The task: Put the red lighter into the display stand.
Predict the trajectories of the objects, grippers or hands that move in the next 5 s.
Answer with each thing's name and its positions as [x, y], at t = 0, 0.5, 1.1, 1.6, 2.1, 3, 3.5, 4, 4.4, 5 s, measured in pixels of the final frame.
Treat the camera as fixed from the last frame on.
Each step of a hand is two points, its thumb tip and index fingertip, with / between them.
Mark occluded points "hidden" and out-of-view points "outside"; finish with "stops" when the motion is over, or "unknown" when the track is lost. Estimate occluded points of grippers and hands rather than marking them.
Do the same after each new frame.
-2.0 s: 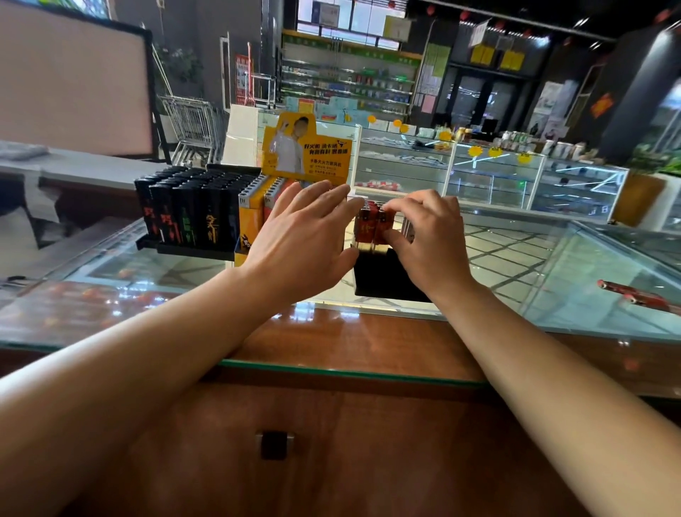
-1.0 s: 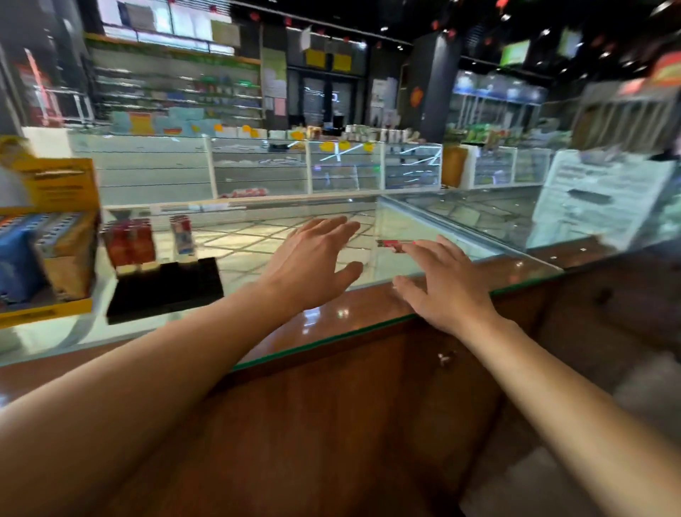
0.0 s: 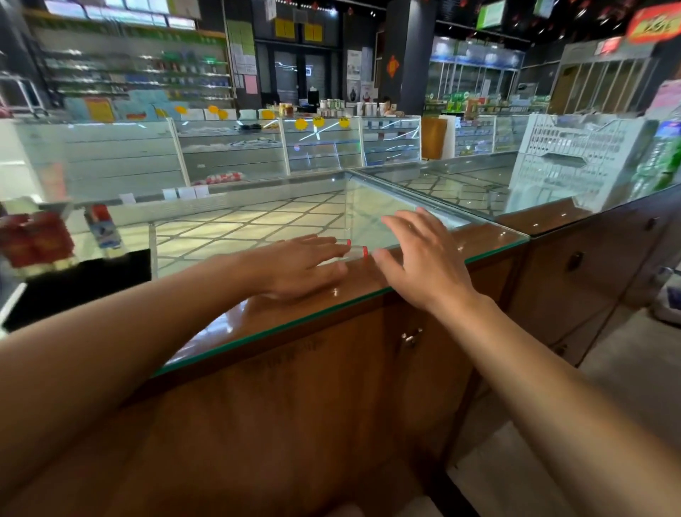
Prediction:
red lighter: [340, 244] [254, 294] [191, 281] [129, 267] [49, 249] [7, 285] [51, 239] [55, 243] [45, 250] [50, 246]
red lighter: [353, 253] [266, 307] [244, 332] [31, 256] outside outside outside outside outside outside
left hand: [344, 267]/[350, 242] [267, 349]/[261, 269] [208, 338]/[214, 323] [19, 256]/[40, 257] outside outside outside outside outside outside
right hand: [377, 245]/[385, 218] [289, 270]/[298, 234] [240, 282]/[250, 244] [105, 299]/[110, 267] [3, 250]/outside outside outside outside outside [4, 243]/outside

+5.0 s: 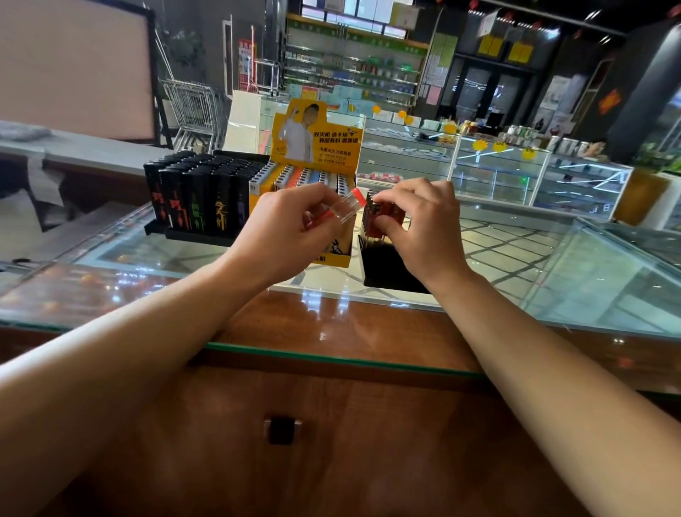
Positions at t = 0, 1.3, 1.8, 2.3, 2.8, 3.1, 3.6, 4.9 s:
red lighter: [338, 210] [346, 231] [352, 247] [406, 219] [392, 226] [392, 223] [424, 230] [424, 230]
left hand: [339, 215]/[347, 209] [344, 228]/[353, 202] [361, 242]/[350, 213] [368, 237]/[364, 187] [362, 249]/[365, 189] [362, 250]/[364, 192] [360, 249]/[361, 193] [412, 322]/[392, 258]
right hand: [378, 215]/[379, 193] [357, 234]/[365, 229] [370, 221]/[366, 209] [418, 201]/[415, 192] [398, 209]/[396, 193] [398, 229]/[397, 199] [392, 238]/[404, 191] [433, 311]/[434, 261]

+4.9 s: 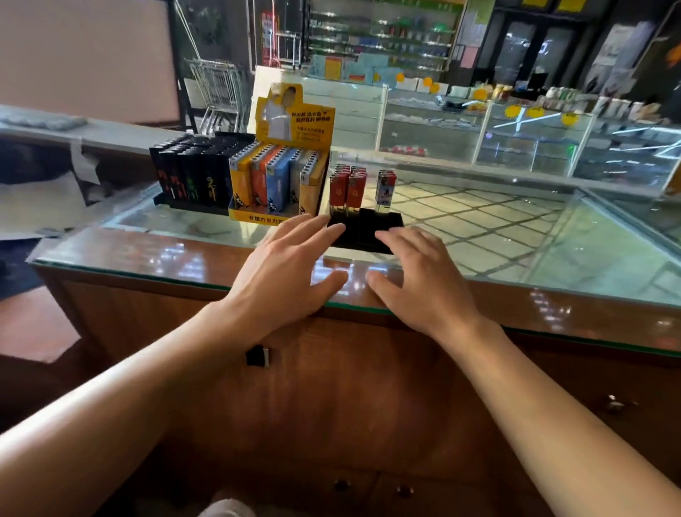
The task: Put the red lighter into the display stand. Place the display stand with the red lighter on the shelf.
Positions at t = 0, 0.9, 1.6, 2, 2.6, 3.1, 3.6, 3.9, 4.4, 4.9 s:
black grid display stand: [365, 230] [365, 230] [375, 248] [382, 232] [404, 217] [436, 245] [595, 299] outside outside hidden
left hand: [346, 271]/[339, 221] [357, 296]/[343, 266] [360, 278]/[332, 232] [362, 250]/[339, 212] [361, 238]/[358, 213] [395, 253]/[389, 225] [543, 295]/[535, 257] outside outside outside
right hand: [372, 266]/[380, 224] [387, 307]/[397, 279] [372, 283]/[415, 229] [380, 267]/[418, 213] [429, 217]/[444, 196] [452, 248]/[473, 233] [612, 307]/[643, 285] outside outside unknown

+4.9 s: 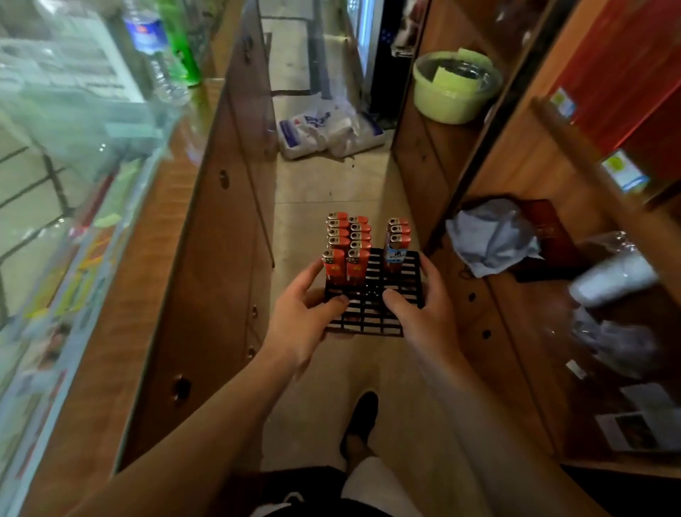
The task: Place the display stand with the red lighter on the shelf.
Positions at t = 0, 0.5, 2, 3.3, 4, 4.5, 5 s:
black grid display stand: [372, 293] [412, 161] [457, 21] [469, 20] [477, 20] stops
left hand: [343, 299]/[329, 256] [394, 161]/[383, 135] [445, 21]/[450, 12] [458, 15]/[469, 11] [465, 7]/[474, 12] [477, 2]/[486, 6] [476, 9]/[492, 3]
right hand: [386, 290]/[406, 255] [422, 158]/[437, 134] [459, 18]/outside [461, 14]/[481, 18] [468, 18]/[485, 22] [475, 9]/[498, 11] [481, 3]/outside

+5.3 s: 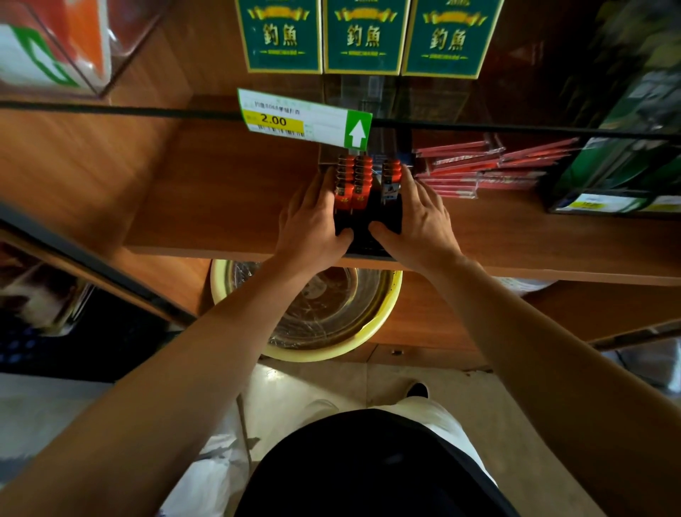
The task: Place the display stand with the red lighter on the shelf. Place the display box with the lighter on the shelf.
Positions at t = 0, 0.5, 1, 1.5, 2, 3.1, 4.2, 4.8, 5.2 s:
left hand: [350, 227]/[331, 175] [354, 253]/[325, 204] [636, 421]/[609, 336] outside outside unknown
right hand: [371, 218]/[405, 158] [391, 263]/[414, 205] [604, 407]/[624, 341] outside outside unknown

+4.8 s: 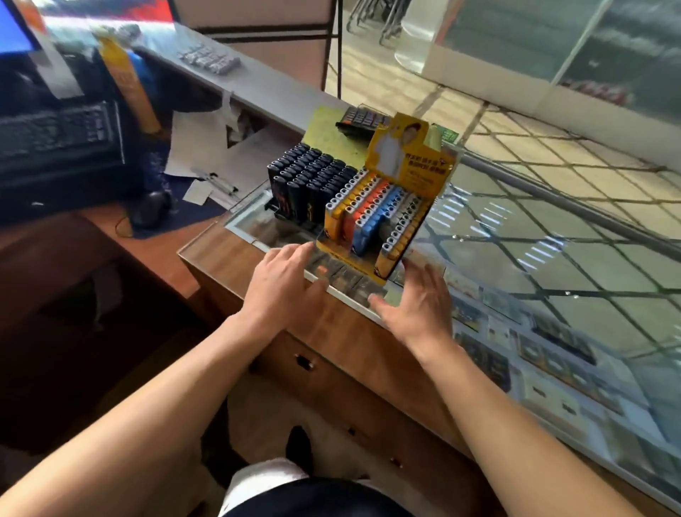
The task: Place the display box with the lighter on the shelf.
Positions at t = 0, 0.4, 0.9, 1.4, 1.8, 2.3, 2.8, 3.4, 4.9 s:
yellow lighter display box: [381, 208] [381, 204] [397, 212] [414, 232] [492, 291] [521, 311] [532, 335] [560, 425] [592, 491]
left hand: [324, 275]/[311, 241] [328, 257]/[315, 231] [352, 273]/[345, 258] [382, 297]/[386, 274] [444, 353]/[449, 329] [504, 383]/[481, 322] [498, 412]/[488, 340] [517, 509]/[515, 424] [568, 501]/[537, 430]
right hand: [370, 289]/[403, 257] [366, 277]/[402, 251] [404, 275]/[419, 246] [426, 297]/[435, 268] [492, 364]/[509, 327] [512, 386]/[530, 333] [515, 410]/[542, 357] outside/[553, 457] outside/[607, 484]

